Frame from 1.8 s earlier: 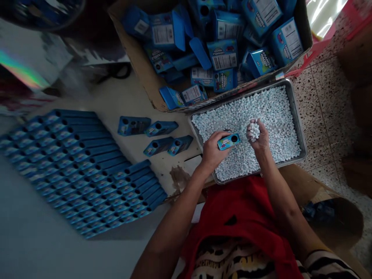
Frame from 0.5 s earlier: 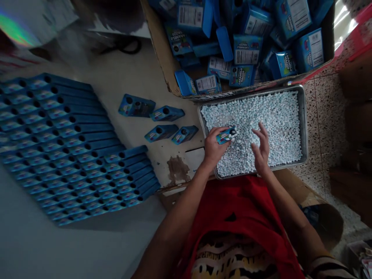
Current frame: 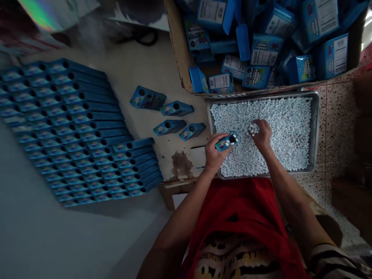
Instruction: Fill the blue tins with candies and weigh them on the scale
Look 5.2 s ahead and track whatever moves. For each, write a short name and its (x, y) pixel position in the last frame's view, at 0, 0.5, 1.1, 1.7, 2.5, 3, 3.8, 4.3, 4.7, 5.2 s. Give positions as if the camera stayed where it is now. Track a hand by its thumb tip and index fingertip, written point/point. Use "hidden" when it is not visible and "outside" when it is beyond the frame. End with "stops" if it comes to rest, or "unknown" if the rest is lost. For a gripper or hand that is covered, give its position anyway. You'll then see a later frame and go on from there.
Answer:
blue candy tin: (226, 143) (235, 145) (229, 140) (224, 146) (236, 145) (228, 141) (225, 146) (230, 146) (217, 137) (130, 68)
left hand: (232, 144)/(228, 136) (235, 149)/(238, 139) (232, 145)/(232, 137) (227, 150)/(226, 141) (234, 146)/(237, 140) (231, 146)/(228, 137) (228, 149)/(225, 142) (226, 150)/(229, 142) (216, 140)/(216, 130) (132, 73)/(116, 58)
right hand: (248, 128)/(251, 122) (272, 134)/(256, 140) (268, 120)/(279, 114) (256, 129)/(252, 133) (262, 139)/(243, 143) (244, 152)/(246, 139) (263, 124)/(259, 132) (254, 122)/(251, 133) (252, 139)/(255, 139) (191, 66)/(191, 57)

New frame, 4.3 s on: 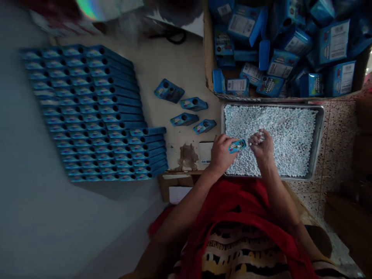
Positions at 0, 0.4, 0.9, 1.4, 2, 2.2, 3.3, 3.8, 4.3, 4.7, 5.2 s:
blue candy tin: (237, 146) (228, 136) (162, 66) (166, 77) stops
blue candy tin: (219, 81) (219, 81) (222, 83) (230, 74) (236, 158) (238, 165) (273, 146) (250, 145) (249, 146) (247, 143) (234, 142)
left hand: (234, 149)/(239, 141) (228, 138)/(230, 129) (165, 71)/(154, 56) (167, 92)/(164, 86) (237, 176)/(239, 141) (238, 171)/(236, 152) (274, 145)/(267, 144) (253, 148)/(251, 141) (252, 148)/(250, 143) (252, 146)/(245, 140) (235, 146)/(235, 139)
right hand: (264, 127)/(259, 136) (260, 142)/(261, 142) (217, 71)/(217, 64) (231, 69)/(237, 62) (244, 158)/(241, 152) (250, 157)/(248, 158) (282, 138)/(276, 136) (289, 138)/(284, 140) (298, 138)/(278, 142) (282, 142)/(267, 143) (253, 134)/(257, 130)

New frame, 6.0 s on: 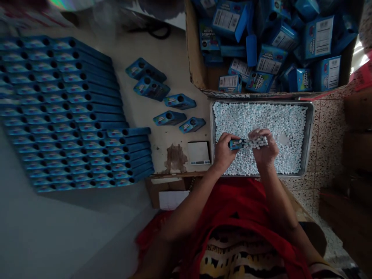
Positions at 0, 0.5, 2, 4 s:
blue candy tin: (236, 144) (234, 139) (228, 140) (141, 106)
blue candy tin: (230, 83) (230, 83) (230, 83) (239, 125)
left hand: (238, 147)/(239, 141) (235, 143)/(234, 135) (232, 145)/(230, 137) (243, 127)/(237, 119)
right hand: (272, 134)/(259, 136) (261, 143)/(255, 149) (275, 131)/(273, 136) (254, 142)/(259, 132)

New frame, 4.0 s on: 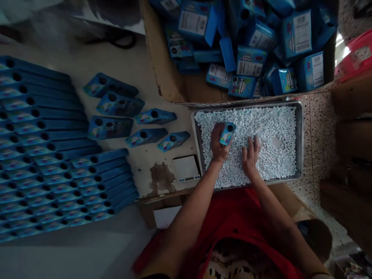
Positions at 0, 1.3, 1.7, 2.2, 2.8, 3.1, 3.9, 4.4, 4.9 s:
blue candy tin: (227, 134) (225, 146) (228, 149) (218, 143) (242, 138) (241, 153) (229, 152) (218, 151) (221, 151)
left hand: (231, 136)/(224, 127) (230, 151)/(225, 142) (231, 152)/(227, 145) (223, 147)/(216, 141) (245, 146)/(245, 135) (248, 161)/(246, 149) (236, 155)/(231, 148) (224, 157)/(218, 148) (224, 156)/(220, 148)
right hand: (245, 149)/(249, 138) (251, 134)/(243, 139) (254, 138)/(239, 146) (267, 137)/(257, 137) (252, 129)/(249, 125) (263, 132)/(259, 133) (266, 141)/(257, 147) (261, 140)/(259, 143) (246, 132)/(242, 142)

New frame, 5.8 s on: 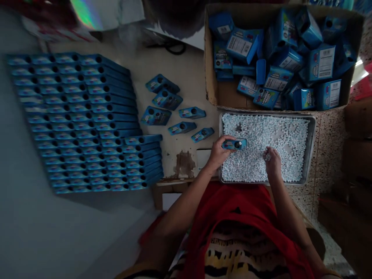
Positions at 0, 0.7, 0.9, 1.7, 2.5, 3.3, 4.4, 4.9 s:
blue candy tin: (234, 144) (153, 88) (116, 63) (143, 88) stops
blue candy tin: (261, 71) (261, 71) (261, 71) (276, 79) (233, 165) (249, 141) (242, 146) (242, 145)
left hand: (234, 149)/(234, 141) (163, 97)/(138, 82) (129, 62)/(94, 54) (175, 134)/(168, 127) (236, 171)/(236, 161) (254, 146)/(247, 141) (243, 149)/(244, 141) (245, 150)/(244, 142)
right hand: (268, 147)/(267, 149) (268, 149)/(273, 144) (272, 152)/(277, 148) (275, 90)/(284, 79) (250, 168)/(246, 166) unknown

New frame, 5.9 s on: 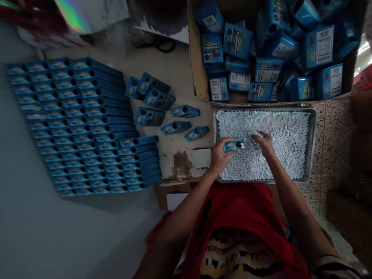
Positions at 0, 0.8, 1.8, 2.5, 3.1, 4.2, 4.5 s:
blue candy tin: (234, 146) (236, 151) (232, 149) (233, 145) (149, 71) (171, 85) (171, 85)
blue candy tin: (268, 71) (268, 71) (268, 71) (268, 71) (265, 68) (225, 137) (235, 132)
left hand: (234, 147)/(231, 141) (238, 154)/(236, 148) (235, 154)/(231, 146) (235, 152)/(233, 143) (160, 77)/(140, 64) (226, 141)/(217, 135) (237, 137)/(227, 132)
right hand: (253, 136)/(255, 135) (265, 147)/(250, 151) (262, 135)/(255, 142) (257, 150)/(261, 149) (266, 69)/(261, 60) (275, 147)/(276, 144) (264, 146)/(270, 137)

